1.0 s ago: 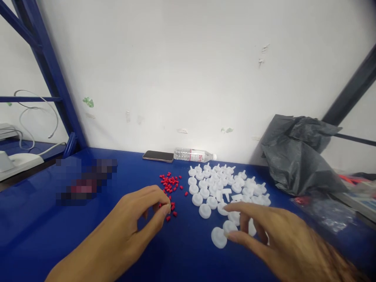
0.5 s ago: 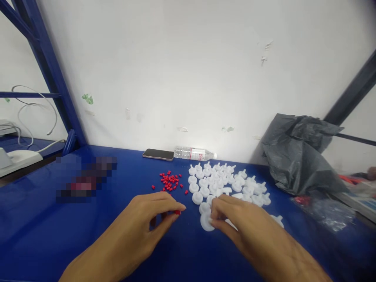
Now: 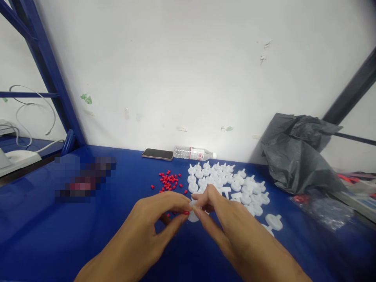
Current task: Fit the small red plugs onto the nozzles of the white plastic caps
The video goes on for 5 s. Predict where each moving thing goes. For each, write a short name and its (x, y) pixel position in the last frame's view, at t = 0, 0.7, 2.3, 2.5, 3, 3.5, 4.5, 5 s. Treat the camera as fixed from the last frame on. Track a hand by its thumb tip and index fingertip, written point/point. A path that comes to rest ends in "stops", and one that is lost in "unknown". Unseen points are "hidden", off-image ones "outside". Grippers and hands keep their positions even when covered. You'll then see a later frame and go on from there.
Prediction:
white plastic nozzle cap: (193, 213) (204, 200) hidden (139, 211) (136, 211) stops
white plastic nozzle cap: (230, 229) (230, 229) (230, 229) (245, 241) (252, 245) (251, 245) (202, 240) (203, 242)
small red plug: (186, 212) (188, 202) hidden hidden hidden hidden (133, 203) (133, 203)
left hand: (186, 214)/(195, 214) (191, 206)/(193, 204) unknown
right hand: (197, 206)/(191, 203) (196, 214)/(192, 193) (210, 212)/(200, 196) (236, 227)/(226, 221) (258, 241)/(251, 236) (244, 244)/(242, 237) (208, 242)/(201, 239) (207, 263)/(199, 240)

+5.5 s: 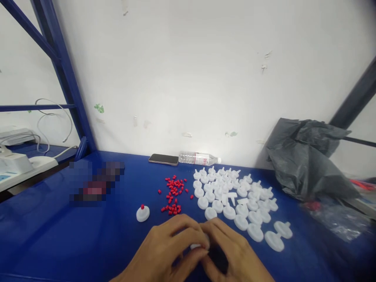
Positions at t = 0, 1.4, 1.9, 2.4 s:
white plastic nozzle cap: (199, 244) (197, 258) (164, 237) (143, 226)
right hand: (200, 255)/(193, 243) outside/(191, 239) (198, 253)/(192, 226) (212, 230)/(203, 222)

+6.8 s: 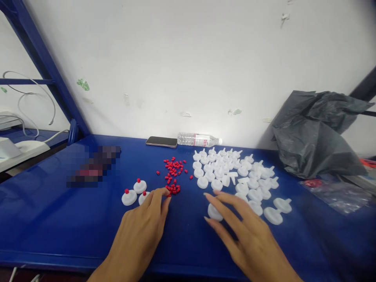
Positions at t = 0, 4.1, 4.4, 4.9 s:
white plastic nozzle cap: (216, 211) hidden hidden (144, 195)
white plastic nozzle cap: hidden (198, 174) (201, 167) (197, 172)
small red plug: hidden hidden (146, 216) (167, 242)
left hand: (166, 201)/(171, 198) (165, 187)/(173, 191) (198, 149)/(200, 149) (177, 129)/(178, 131)
right hand: (216, 215)/(206, 197) (196, 177)/(193, 170) (201, 171)/(197, 164) (199, 177)/(194, 169)

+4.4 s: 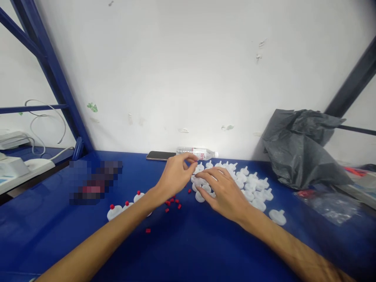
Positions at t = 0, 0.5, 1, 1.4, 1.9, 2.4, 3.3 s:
white plastic nozzle cap: (198, 181) (194, 186) (195, 183) (193, 186) (190, 189) (185, 170) (148, 183)
small red plug: hidden hidden hidden (181, 183) (182, 185) (177, 169) (148, 177)
small red plug: (148, 230) (168, 256) stops
left hand: (195, 164)/(197, 163) (176, 146)/(177, 146) (174, 169)/(177, 169) (181, 182)/(185, 182) (181, 186)/(186, 187) (177, 168)/(179, 171) (168, 241)/(177, 235)
right hand: (199, 185)/(195, 178) (197, 191)/(192, 183) (200, 188)/(197, 179) (197, 192)/(191, 182) (195, 195)/(188, 184) (198, 184)/(195, 174) (202, 186)/(202, 188)

